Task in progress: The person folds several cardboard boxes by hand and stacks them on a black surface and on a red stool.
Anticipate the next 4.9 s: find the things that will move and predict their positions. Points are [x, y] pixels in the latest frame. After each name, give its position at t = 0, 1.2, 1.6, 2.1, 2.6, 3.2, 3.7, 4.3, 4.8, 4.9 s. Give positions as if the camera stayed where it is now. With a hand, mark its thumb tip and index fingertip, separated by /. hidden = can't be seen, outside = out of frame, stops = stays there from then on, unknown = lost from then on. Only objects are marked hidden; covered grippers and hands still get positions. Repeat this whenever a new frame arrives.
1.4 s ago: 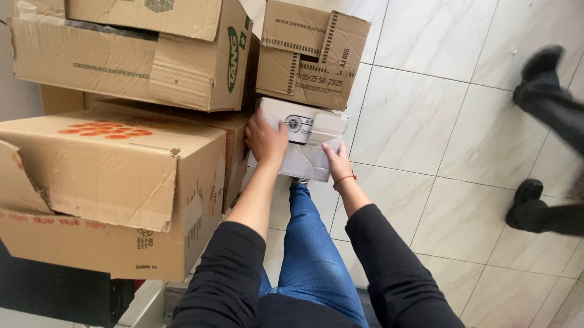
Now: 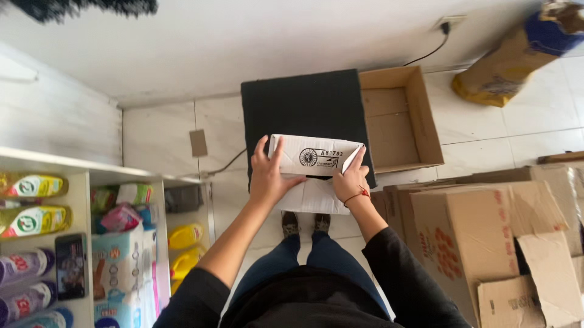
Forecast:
small white Guaymallen box: [313, 171] [308, 163] [312, 155] [304, 151] [317, 143] [317, 115] [315, 112] [312, 130] [316, 137] [318, 136]
left hand: [308, 181]/[281, 137] [300, 131]/[285, 137] [291, 110]/[281, 117] [278, 153]/[268, 133] [253, 150]/[249, 127] [247, 169]/[256, 154] [283, 81]/[268, 87] [303, 170]/[275, 129] [296, 172]/[304, 136] [298, 171]/[302, 143]
right hand: [335, 174]/[364, 148] [314, 203]/[316, 162] [327, 199]/[326, 195] [306, 176]/[337, 146] [371, 156]/[373, 137] [377, 169]/[366, 161] [340, 123]/[355, 99] [333, 159]/[361, 127] [341, 129]/[325, 103] [346, 117]/[330, 105]

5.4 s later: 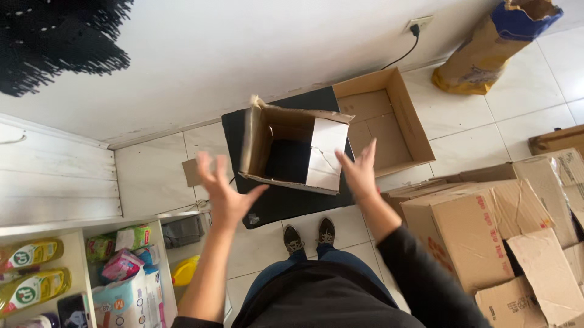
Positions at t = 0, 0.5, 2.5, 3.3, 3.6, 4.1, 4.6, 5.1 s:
small white Guaymallen box: [294, 149] [307, 146] [380, 124] stops
brown Trio Pepas box: [486, 251] [486, 251] [486, 251] [486, 251] [486, 251] [481, 249] [463, 243] [404, 182]
left hand: [268, 185]/[223, 153] [273, 196]/[260, 164] [328, 179]/[295, 142] [310, 172]/[295, 139] [330, 175]/[324, 155] [435, 274]/[506, 265] [479, 255]/[485, 261] [395, 253]/[384, 262]
right hand: [335, 151]/[375, 138] [338, 173]/[348, 159] [397, 167]/[402, 175] [365, 115]/[375, 104] [463, 213]/[467, 192] [535, 312]/[568, 286] [541, 262]/[537, 234] [535, 159]/[522, 144]

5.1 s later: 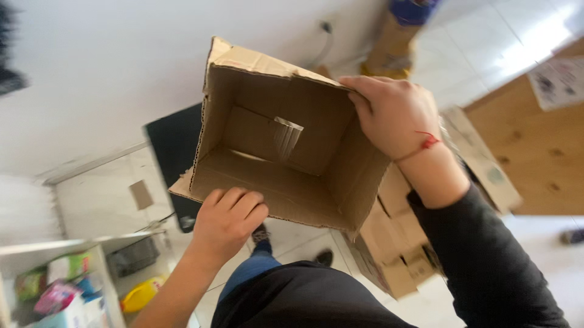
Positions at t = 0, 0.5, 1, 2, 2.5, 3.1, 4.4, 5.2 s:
brown Trio Pepas box: [285, 146] [226, 115] [221, 152] [219, 148] [225, 142] [210, 129] [218, 156] [190, 94]
left hand: [262, 203]/[256, 214] [186, 184]/[182, 176] [131, 150]/[132, 156] [164, 176]/[129, 162] [160, 187]/[147, 184] [184, 192]/[128, 174] [161, 197]/[167, 185] [129, 122]/[131, 123]
right hand: [355, 96]/[345, 86] [238, 93]/[221, 88] [255, 160]/[257, 150] [239, 136]/[245, 92] [217, 73]/[222, 70] [257, 105]/[258, 104] [216, 94]/[244, 76] [261, 191]/[255, 173]

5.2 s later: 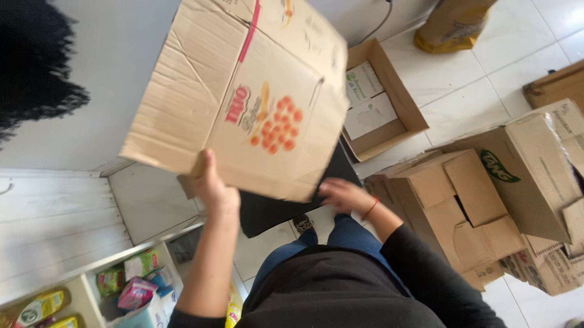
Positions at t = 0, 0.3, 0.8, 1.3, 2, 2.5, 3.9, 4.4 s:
brown Trio Pepas box: [246, 96] [308, 102] [404, 86] [390, 85] [372, 99] stops
brown Tang box: [529, 173] [529, 173] [529, 173] [529, 173] [529, 173] [564, 176] [303, 121] [270, 160]
left hand: [209, 149]/[209, 147] [291, 111]/[288, 113] [370, 123]/[363, 123] [322, 174]/[312, 166] [360, 170]/[354, 157] [525, 167]/[559, 143] [305, 175]/[318, 125] [270, 196]/[271, 196]
right hand: [332, 203]/[323, 182] [372, 167]/[358, 169] [419, 107]/[424, 104] [431, 105]/[441, 111] [426, 139]/[434, 126] outside [341, 101]/[317, 73] [284, 109]/[279, 92]

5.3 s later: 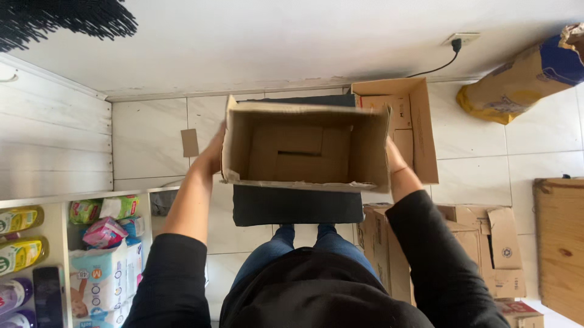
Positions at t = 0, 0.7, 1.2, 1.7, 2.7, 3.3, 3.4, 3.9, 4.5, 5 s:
brown Tang box: [306, 146] [308, 151] [308, 151] [317, 142] [310, 134] [325, 133] [334, 130] [324, 114] [443, 144] [418, 147]
left hand: [223, 107]/[244, 123] [244, 165]/[227, 152] [281, 160]/[259, 112] [295, 103]/[278, 104] [249, 172]/[232, 123] [241, 134]/[244, 127] [251, 142]/[259, 137] [296, 126]/[309, 124] [343, 203]/[340, 181] [346, 217]/[334, 170]
right hand: [396, 125]/[375, 129] [367, 167]/[386, 148] [352, 165]/[371, 143] [309, 204]/[310, 160] [356, 161]/[393, 115] [339, 189]/[346, 176] [303, 200]/[316, 176] [291, 197]/[307, 158] [482, 186]/[498, 188] [459, 189]/[469, 193]

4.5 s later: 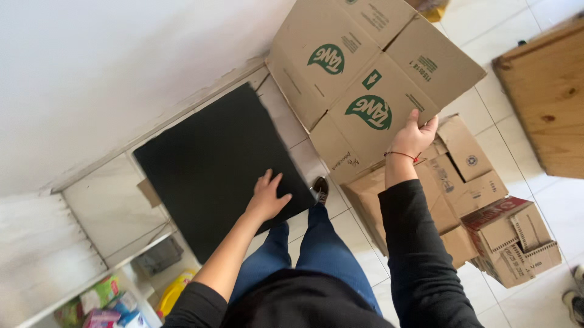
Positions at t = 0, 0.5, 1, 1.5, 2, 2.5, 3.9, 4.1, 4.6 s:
brown Tang box: [370, 82] [359, 91] [333, 92] stops
brown Clight box: [461, 169] [461, 169] [461, 169] [461, 169] [461, 174] [498, 158] [189, 172] [161, 170] [192, 113]
left hand: [290, 197]/[280, 175] [302, 206]/[271, 166] [302, 211]/[269, 169] [300, 208]/[264, 167] [439, 138]/[419, 119] [473, 120]/[449, 107] [100, 205]/[125, 175] [98, 232]/[125, 196] [211, 153]/[165, 129]
right hand: [414, 113]/[430, 107] [409, 117]/[421, 116] [378, 118]/[393, 122] [459, 152]/[472, 145] [460, 204]/[472, 212] [501, 188]/[516, 200] [288, 144]/[270, 125] [259, 166]/[233, 161] [236, 141]/[270, 116]

